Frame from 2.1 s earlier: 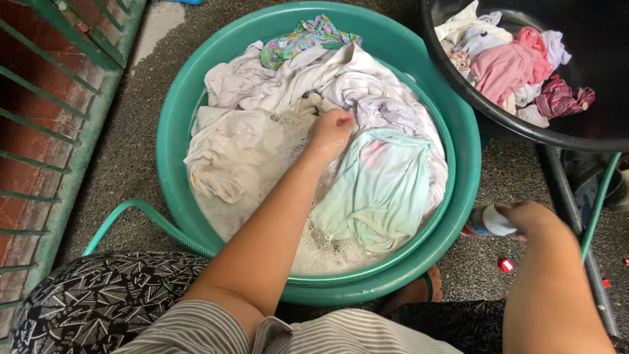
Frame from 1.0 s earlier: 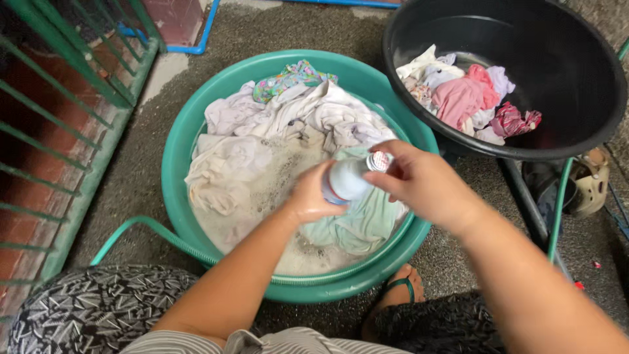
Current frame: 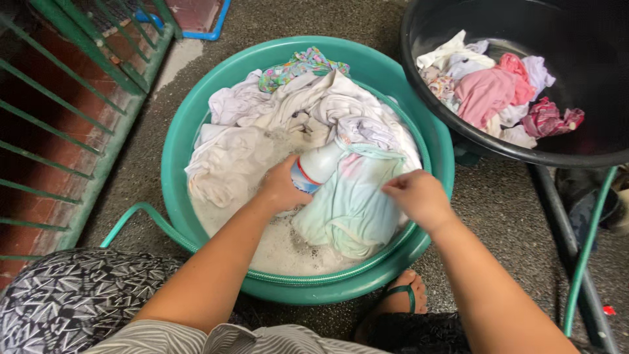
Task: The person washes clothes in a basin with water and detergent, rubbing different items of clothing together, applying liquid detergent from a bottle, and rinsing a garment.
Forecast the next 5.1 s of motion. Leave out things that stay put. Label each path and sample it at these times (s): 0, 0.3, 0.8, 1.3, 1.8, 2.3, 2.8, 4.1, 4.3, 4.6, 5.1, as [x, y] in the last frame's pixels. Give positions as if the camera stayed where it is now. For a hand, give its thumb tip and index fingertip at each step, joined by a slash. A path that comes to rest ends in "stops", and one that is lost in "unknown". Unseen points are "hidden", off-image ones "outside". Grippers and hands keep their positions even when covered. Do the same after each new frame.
white detergent bottle with red and blue label: [313, 169] [310, 165] [308, 170] [303, 173] [301, 168] [311, 172] [315, 180] [328, 188] [328, 184] [328, 184] [324, 179]
left hand: [308, 199]/[302, 160] [308, 194]/[300, 157] [305, 197]/[300, 156] [300, 202]/[294, 159] [301, 196]/[295, 161] [305, 200]/[303, 160] [307, 206]/[302, 163] [305, 199]/[314, 174] [307, 198]/[314, 174] [309, 201]/[314, 173] [325, 202]/[323, 166]
right hand: [385, 189]/[389, 189] [368, 185]/[376, 189] [476, 170]/[483, 173] [363, 187]/[373, 191] [430, 173]/[436, 174] [594, 208]/outside [522, 239]/[587, 239] [470, 180]/[467, 177] [467, 180]/[465, 176] [464, 182]/[463, 179] [552, 153]/[476, 159]

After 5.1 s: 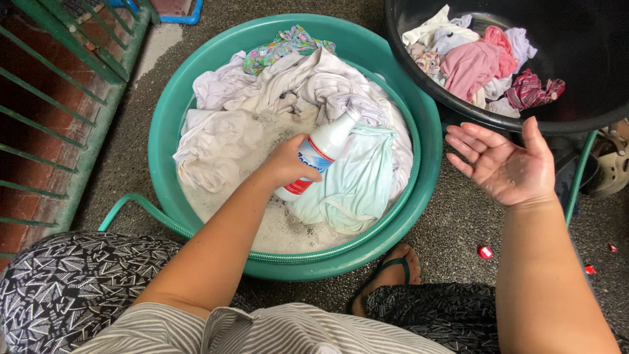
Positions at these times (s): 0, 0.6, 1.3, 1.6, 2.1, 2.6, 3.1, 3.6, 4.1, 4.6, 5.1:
white detergent bottle with red and blue label: [316, 153] [407, 160] [465, 192] [462, 202] [447, 194] [424, 183] stops
mint green garment with pink stain: [351, 183] [351, 183] [345, 183] [337, 181] [319, 168] [266, 154] [252, 154] [261, 138] [271, 169] [254, 108] [271, 153]
left hand: [318, 179]/[314, 145] [402, 196]/[403, 143] [336, 144]/[329, 135] [347, 142]/[343, 138] [336, 153]/[338, 154] [302, 125]/[321, 136] [294, 121]/[314, 132] [281, 113]/[308, 117] [297, 119]/[315, 123] [247, 103]/[266, 93] [297, 120]/[315, 127]
right hand: [538, 115]/[465, 127] [429, 118]/[446, 114] [484, 174]/[503, 185] [482, 174]/[497, 178] [353, 141]/[344, 138] [276, 148]/[298, 156] [275, 138]/[285, 145] [318, 101]/[313, 111] [276, 125]/[295, 134] [349, 86]/[340, 90] [298, 114]/[299, 112]

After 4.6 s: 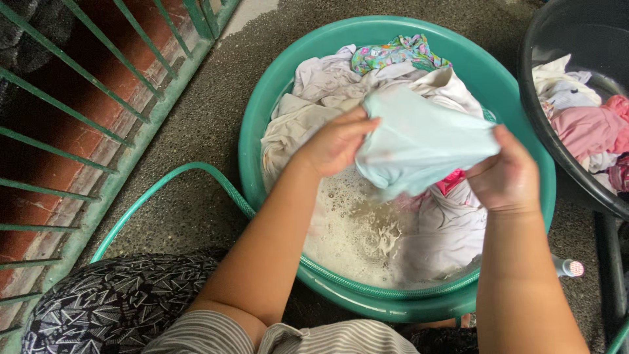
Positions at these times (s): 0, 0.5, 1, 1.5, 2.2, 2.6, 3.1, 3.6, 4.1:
mint green garment with pink stain: [421, 141] [394, 182] [410, 161] [383, 187] [389, 176] [383, 185] [398, 178] [372, 186] [435, 160]
left hand: [378, 116]/[396, 110] [400, 140]/[416, 155] [383, 144]/[397, 148] [386, 141]/[403, 152] [383, 139]/[409, 146] [381, 174]/[386, 179] [371, 146]/[387, 156] [377, 155]/[371, 156] [415, 182]/[413, 156]
right hand: [488, 131]/[469, 130] [413, 139]/[414, 137] [485, 130]/[467, 135] [395, 154]/[399, 158] [416, 152]/[410, 152] [414, 171]/[417, 172] [407, 176]/[395, 173] [402, 176]/[406, 176] [466, 142]/[450, 142]

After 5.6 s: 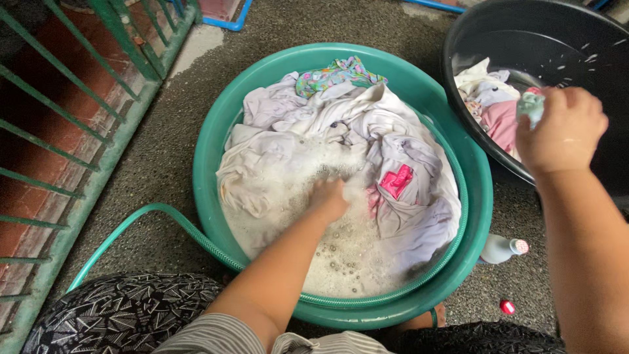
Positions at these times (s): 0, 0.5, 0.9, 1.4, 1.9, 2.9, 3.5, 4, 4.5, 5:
white garment: hidden [365, 189] [329, 163] hidden hidden hidden hidden hidden hidden hidden
small white sock: hidden hidden hidden hidden [396, 157] [358, 185] [342, 180] [360, 214] [366, 205] [358, 229]
left hand: [352, 200]/[344, 178] [390, 165]/[390, 158] [330, 121]/[325, 104] [321, 207]/[316, 174] [375, 208]/[373, 180] [350, 180]/[358, 184] [349, 176]/[348, 173] [347, 210]/[346, 205] [332, 180]/[344, 178] [340, 226]/[335, 188]
right hand: [523, 118]/[533, 106] [380, 191]/[378, 182] [468, 123]/[473, 128] [350, 220]/[343, 206] [419, 139]/[412, 138] [386, 176]/[393, 159] [351, 194]/[355, 183] [375, 217]/[378, 214] [398, 198]/[382, 197] [375, 234]/[376, 216]

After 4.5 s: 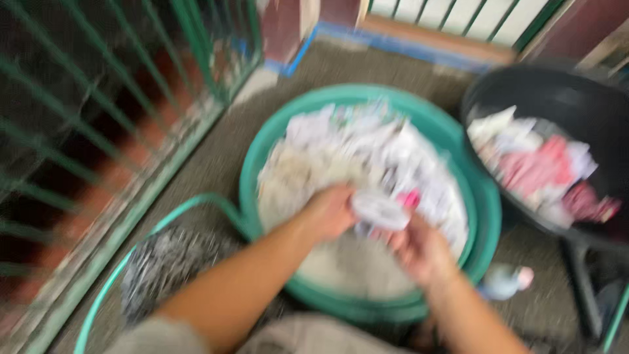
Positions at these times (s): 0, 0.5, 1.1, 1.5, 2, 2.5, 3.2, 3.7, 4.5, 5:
small white sock: [379, 209] [369, 227] hidden hidden hidden hidden hidden hidden [359, 201] [357, 195]
left hand: [352, 186]/[363, 185] [354, 223]/[353, 189] [298, 190]/[308, 174] [307, 335]/[332, 285] [325, 200]/[328, 178] [328, 208]/[333, 189] [323, 191]/[332, 182] [366, 209]/[368, 200] [349, 199]/[347, 201] [360, 179]/[365, 184]
right hand: [407, 205]/[394, 203] [384, 232]/[387, 218] [477, 269]/[470, 248] [391, 321]/[388, 304] [548, 341]/[538, 310] unknown

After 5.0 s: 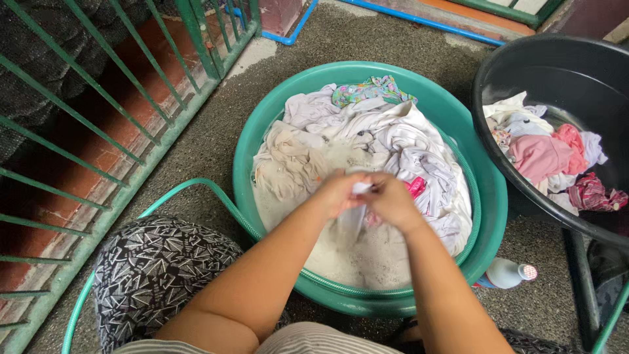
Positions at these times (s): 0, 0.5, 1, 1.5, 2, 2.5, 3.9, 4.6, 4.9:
small white sock: [358, 194] [371, 176] [369, 189] [365, 196] [371, 199] [365, 192] [376, 189] [384, 197] [393, 201]
left hand: [361, 177]/[367, 181] [355, 152]/[367, 155] [355, 180]/[362, 178] [358, 194]/[356, 183] [367, 183]/[374, 180] [349, 165]/[357, 165] [359, 142]/[367, 142] [387, 161]/[396, 157] [392, 179]/[391, 175]
right hand: [363, 196]/[361, 186] [388, 174]/[383, 166] [387, 183]/[366, 181] [380, 191]/[369, 181] [388, 194]/[395, 180] [374, 197]/[367, 179] [402, 208]/[411, 204] [400, 171]/[393, 168] [424, 175]/[425, 172]

